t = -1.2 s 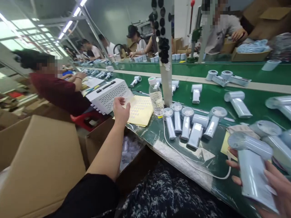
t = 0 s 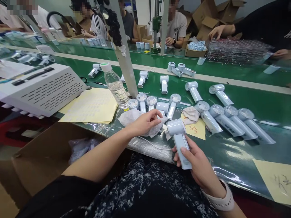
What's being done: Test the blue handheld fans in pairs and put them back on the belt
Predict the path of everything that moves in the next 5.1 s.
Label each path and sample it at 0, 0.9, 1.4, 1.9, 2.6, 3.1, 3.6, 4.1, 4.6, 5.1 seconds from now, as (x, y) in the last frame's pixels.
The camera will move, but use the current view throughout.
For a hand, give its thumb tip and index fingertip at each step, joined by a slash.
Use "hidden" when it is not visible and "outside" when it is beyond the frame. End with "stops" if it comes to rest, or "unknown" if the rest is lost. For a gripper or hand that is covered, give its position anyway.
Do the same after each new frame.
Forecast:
light blue handheld fan: (179, 140) (171, 124) hidden hidden hidden hidden hidden hidden hidden hidden
translucent plastic bag: (136, 119) (167, 107) hidden hidden hidden hidden hidden hidden hidden hidden
light blue handheld fan: (193, 90) (193, 90) (193, 90) (182, 96) (156, 110) (147, 109) (143, 110) (149, 123) (131, 111) (137, 119)
light blue handheld fan: (220, 94) (220, 94) (225, 93) (211, 96) (170, 107) (163, 102) (159, 105) (164, 108) (147, 106) (150, 111)
white charging cable: (157, 147) (157, 147) (157, 147) (157, 147) (170, 148) (152, 157) (153, 162) (152, 162) (161, 157) (161, 157)
small pale pink cloth: (190, 114) (190, 114) (190, 114) (190, 114) (190, 114) (190, 114) (190, 114) (190, 114) (190, 114) (176, 125)
left hand: (162, 120)/(163, 119) (160, 118)/(170, 109) unknown
right hand: (180, 145)/(178, 133) (180, 125)/(164, 128) (225, 93)/(225, 98) unknown

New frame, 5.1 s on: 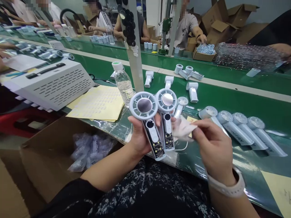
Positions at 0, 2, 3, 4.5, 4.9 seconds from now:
light blue handheld fan: (148, 121) (182, 139) (177, 126) (175, 127) (178, 129)
light blue handheld fan: (167, 115) (198, 117) (204, 131) (202, 135) (201, 137)
left hand: (129, 116)/(159, 128) (174, 139)/(173, 122) (186, 144)/(183, 130) (182, 137)/(182, 129) (185, 140)/(183, 135)
right hand: (190, 127)/(187, 127) (187, 151)/(187, 133) (197, 142)/(193, 137) (199, 141)/(194, 138) (198, 145)/(193, 137)

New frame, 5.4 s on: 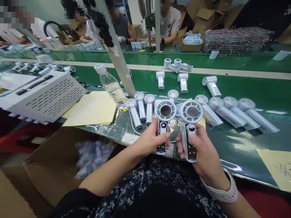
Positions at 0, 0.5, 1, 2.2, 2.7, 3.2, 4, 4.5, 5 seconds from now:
light blue handheld fan: (164, 123) (164, 125) (163, 121) (150, 129) (108, 82) (180, 135) (186, 137) outside hidden
light blue handheld fan: (191, 126) (181, 131) (189, 128) hidden hidden (190, 110) (203, 115) outside outside
left hand: (173, 131)/(167, 127) (165, 139)/(159, 123) (162, 122)/(168, 124) (159, 130)/(165, 120) (135, 90)/(135, 76) unknown
right hand: (189, 131)/(185, 127) (191, 130)/(181, 127) (198, 124)/(184, 130) (208, 148)/(212, 122) outside (192, 126)/(180, 117) (206, 132)/(184, 131) (287, 117)/outside (274, 99)/(278, 98)

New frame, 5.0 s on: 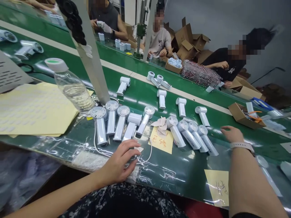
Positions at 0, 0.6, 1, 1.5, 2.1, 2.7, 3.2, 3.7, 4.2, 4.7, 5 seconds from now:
light blue handheld fan: (181, 107) (181, 107) (181, 107) (173, 108) (118, 148) (78, 145) (85, 147) (78, 141) (83, 159) (130, 183) (120, 145)
light blue handheld fan: (202, 115) (182, 105) (184, 110) (184, 109) (136, 143) (95, 145) (104, 141) (95, 141) (110, 144) (162, 148) (166, 148)
white charging cable: (107, 156) (107, 156) (107, 156) (107, 156) (108, 171) (109, 193) (103, 198) (102, 200) (105, 198) (110, 192) (113, 188)
left hand: (133, 157)/(140, 156) (132, 157)/(136, 158) (134, 159)/(137, 160) (133, 161)/(136, 162) (124, 137)/(137, 144) (79, 126)/(116, 134) (90, 131)/(121, 136) (79, 121)/(113, 136) (77, 153)/(120, 148) (128, 183)/(140, 150) (127, 146)/(133, 134)
right hand: (220, 130)/(222, 129) (184, 108)/(185, 108) (176, 115)/(178, 115) (177, 109)/(180, 108) (138, 163)/(138, 159) (125, 171)/(123, 174) (127, 162)/(127, 174) (121, 174)/(122, 184) (134, 158)/(132, 172) (143, 164)/(142, 146) (161, 153)/(159, 144)

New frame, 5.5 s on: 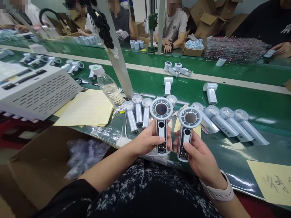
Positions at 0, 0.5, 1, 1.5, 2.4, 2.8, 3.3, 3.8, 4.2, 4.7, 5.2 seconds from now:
light blue handheld fan: (161, 122) (163, 122) (156, 122) (160, 122) (174, 129) (165, 129) (172, 129) (172, 129) (173, 129) (164, 133) (151, 139)
light blue handheld fan: (187, 130) (185, 132) (183, 135) (188, 132) (196, 135) (199, 141) (196, 136) (192, 135) (200, 138) (212, 145) (226, 152)
left hand: (167, 139)/(166, 126) (169, 137)/(164, 126) (164, 130)/(162, 122) (166, 131)/(164, 123) (166, 137)/(168, 126) (169, 142)/(171, 131) (170, 136)/(173, 123) (170, 131)/(170, 128) (170, 145)/(170, 128) unknown
right hand: (183, 140)/(178, 131) (182, 141)/(177, 134) (182, 139)/(176, 138) (185, 138)/(179, 136) (201, 133)/(190, 130) (200, 137)/(191, 144) (205, 131)/(196, 123) (194, 129)/(186, 124) (186, 144)/(190, 128) unknown

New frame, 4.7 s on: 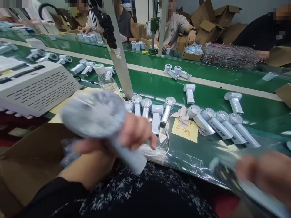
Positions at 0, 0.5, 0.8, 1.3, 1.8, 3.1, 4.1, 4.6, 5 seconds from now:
light blue handheld fan: (170, 131) hidden (167, 160) (163, 150) (184, 141) hidden (267, 141) stops
light blue handheld fan: (207, 144) (219, 151) (196, 160) (185, 147) (186, 139) hidden outside hidden hidden
light blue handheld fan: (189, 93) (189, 93) (189, 93) (189, 93) (189, 93) (189, 93) (142, 119) (136, 112) (138, 118)
light blue handheld fan: (234, 101) (234, 101) (234, 101) (234, 101) (234, 101) hidden (149, 115) (150, 111) (149, 113)
white charging cable: (152, 155) (152, 155) (152, 155) (152, 155) (152, 155) (152, 155) (152, 155) (141, 166) (142, 165)

